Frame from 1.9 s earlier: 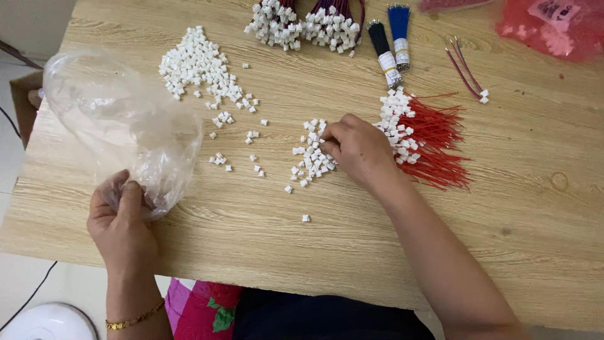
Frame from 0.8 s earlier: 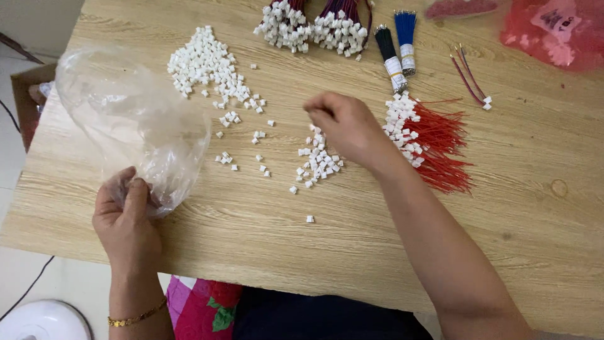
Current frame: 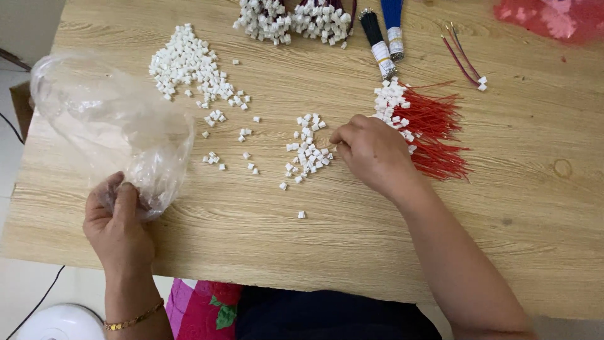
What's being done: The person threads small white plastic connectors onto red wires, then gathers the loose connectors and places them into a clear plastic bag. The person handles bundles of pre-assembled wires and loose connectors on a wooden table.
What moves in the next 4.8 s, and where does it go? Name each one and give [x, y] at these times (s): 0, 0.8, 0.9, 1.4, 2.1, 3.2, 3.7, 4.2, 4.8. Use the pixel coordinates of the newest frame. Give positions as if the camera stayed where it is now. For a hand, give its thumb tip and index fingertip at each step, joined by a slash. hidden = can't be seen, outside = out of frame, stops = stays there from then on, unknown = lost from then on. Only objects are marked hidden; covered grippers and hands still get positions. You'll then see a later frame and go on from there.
clear plastic bag: [117, 132] [116, 132] [114, 131] [118, 131] [119, 131] [119, 131] [150, 133] [194, 133] [229, 128]
small pile of white connectors: [309, 147] [309, 147] [309, 147] [309, 147] [309, 147] [300, 150] [289, 132] [293, 136] [307, 140]
left hand: [127, 185]/[121, 177] [125, 186]/[118, 178] [124, 186]/[119, 178] [128, 186]/[120, 178] [125, 187]/[120, 179] [125, 185]/[120, 177] [132, 182]/[123, 171] [124, 159]/[137, 152] [181, 149]/[180, 141]
right hand: [340, 145]/[334, 142] [331, 162]/[321, 159] [332, 155]/[325, 149] [384, 169]/[379, 158] [288, 248]/[316, 173] [267, 193]/[286, 113] [271, 147]/[271, 136] [283, 137]/[291, 135] [303, 111]/[310, 118]

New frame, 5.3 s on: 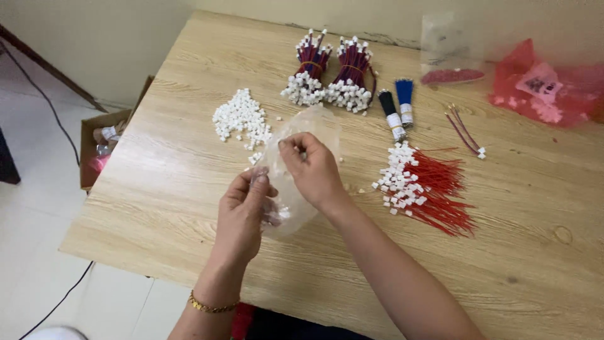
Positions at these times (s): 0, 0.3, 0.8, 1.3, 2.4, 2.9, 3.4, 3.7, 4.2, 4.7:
clear plastic bag: [294, 179] [285, 169] [182, 163] [218, 172] [273, 200] [275, 195] [267, 193] [269, 196] [259, 197] [256, 195]
small pile of white connectors: [318, 185] [303, 187] [324, 186] [314, 184] [279, 194] [294, 210] [291, 210] [289, 214] [279, 214] [272, 213]
left hand: [261, 176]/[266, 170] [245, 174]/[253, 168] [134, 185]/[140, 173] [169, 187]/[173, 178] [238, 198]/[244, 187] [237, 197]/[243, 187] [222, 195]/[231, 188] [226, 200]/[233, 189] [215, 204]/[222, 193] [209, 205]/[217, 194]
right hand: [279, 145]/[282, 150] [296, 142]/[286, 143] [312, 198]/[328, 176] [295, 183]/[305, 179] [278, 186]/[265, 180] [302, 167]/[296, 168] [373, 292]/[379, 260] [373, 293]/[377, 286] [293, 195]/[284, 176] [334, 211]/[304, 178]

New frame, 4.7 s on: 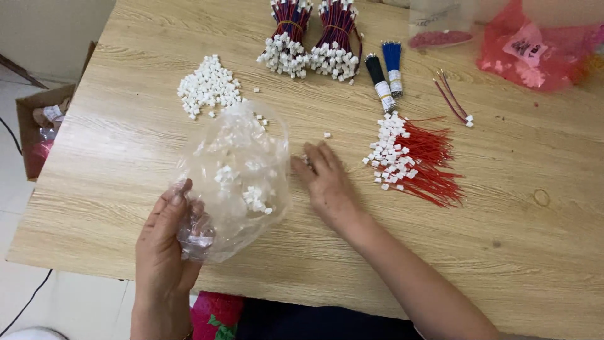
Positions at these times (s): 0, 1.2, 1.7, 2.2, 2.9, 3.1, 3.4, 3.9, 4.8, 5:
clear plastic bag: [236, 181] [236, 183] [235, 183] [233, 188] [236, 184] [235, 187] [221, 171] [262, 61] [462, 149] [461, 173]
small pile of white connectors: [256, 199] [257, 199] [256, 200] [258, 202] [257, 200] [254, 203] [248, 187] hidden hidden hidden
left hand: [181, 197]/[189, 183] [186, 196]/[192, 183] [186, 198]/[192, 184] [183, 202]/[192, 186] [187, 198]/[190, 184] [183, 198]/[191, 182] [139, 186]/[149, 172] [217, 76]/[207, 20] [399, 217]/[402, 213] [417, 240]/[400, 241]
right hand: [322, 191]/[288, 157] [311, 188]/[310, 167] [315, 181]/[312, 176] [256, 160]/[248, 156] [264, 155]/[259, 151] [264, 144]/[289, 93] [280, 130]/[270, 113] [197, 163]/[222, 44] [509, 88]/[518, 106] [521, 124]/[509, 138]

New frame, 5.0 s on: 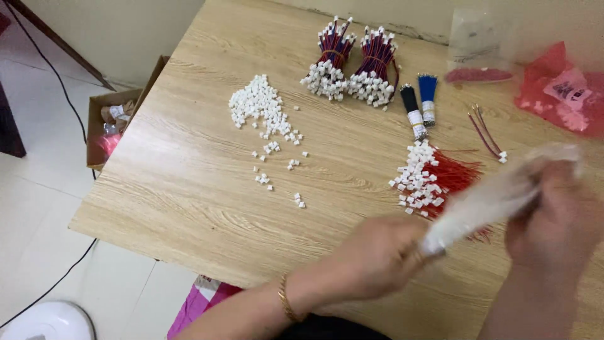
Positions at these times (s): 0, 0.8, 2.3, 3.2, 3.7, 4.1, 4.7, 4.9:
clear plastic bag: [491, 198] [392, 202] [409, 171] [416, 147] [426, 118] [449, 25] [431, 40] [431, 40]
left hand: [441, 253]/[425, 254] [386, 215]/[376, 203] [423, 162]/[443, 141] [429, 153]/[423, 143] [409, 136]/[403, 90] [285, 125]/[284, 111] [341, 185]/[346, 170] [390, 237]/[398, 220]
right hand: [557, 160]/[544, 171] [414, 214]/[415, 213] [438, 160]/[441, 157] [433, 159]/[433, 148] [449, 120]/[444, 119] [453, 24]/[464, 28] [448, 162]/[455, 144] [450, 167]/[454, 149]

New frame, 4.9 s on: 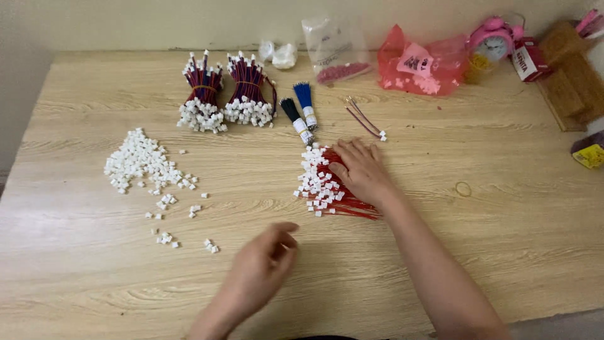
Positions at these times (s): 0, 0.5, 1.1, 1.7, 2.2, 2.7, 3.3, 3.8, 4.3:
bunch of red wires with white connectors: [336, 181] [319, 214] [320, 215] [327, 230] stops
blue wire bundle with paper wrap: [307, 107] [307, 107] [308, 101] [319, 159] [320, 192] [318, 197] [303, 183] [315, 204] [321, 193]
left hand: [293, 251]/[297, 231] [296, 229]/[294, 205] [282, 229]/[282, 206] [309, 189]/[308, 149] [326, 208]/[329, 186] [324, 212]/[335, 197] [307, 200]/[304, 174] [320, 225]/[325, 197] [323, 203]/[330, 179]
right hand: [330, 164]/[333, 144] [314, 198]/[316, 178] [302, 116]/[316, 130] [343, 179]/[346, 161] [339, 198]/[340, 195] [340, 206]/[341, 206] [339, 213]/[342, 214] [371, 181]/[365, 184] [344, 199]/[342, 200]

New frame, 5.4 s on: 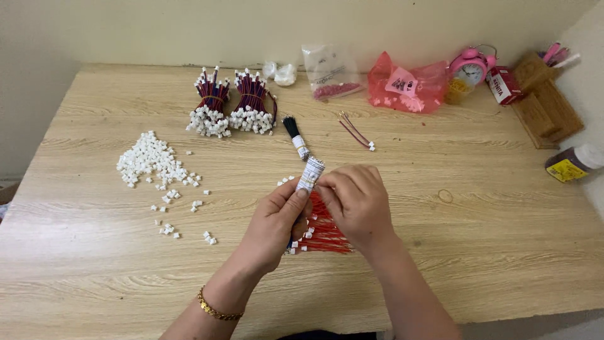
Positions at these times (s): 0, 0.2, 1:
left hand: [303, 190]/[317, 182] [306, 190]/[319, 184] [302, 192]/[301, 167]
right hand: [318, 184]/[320, 181] [315, 185]/[321, 185] [311, 198]/[312, 181]

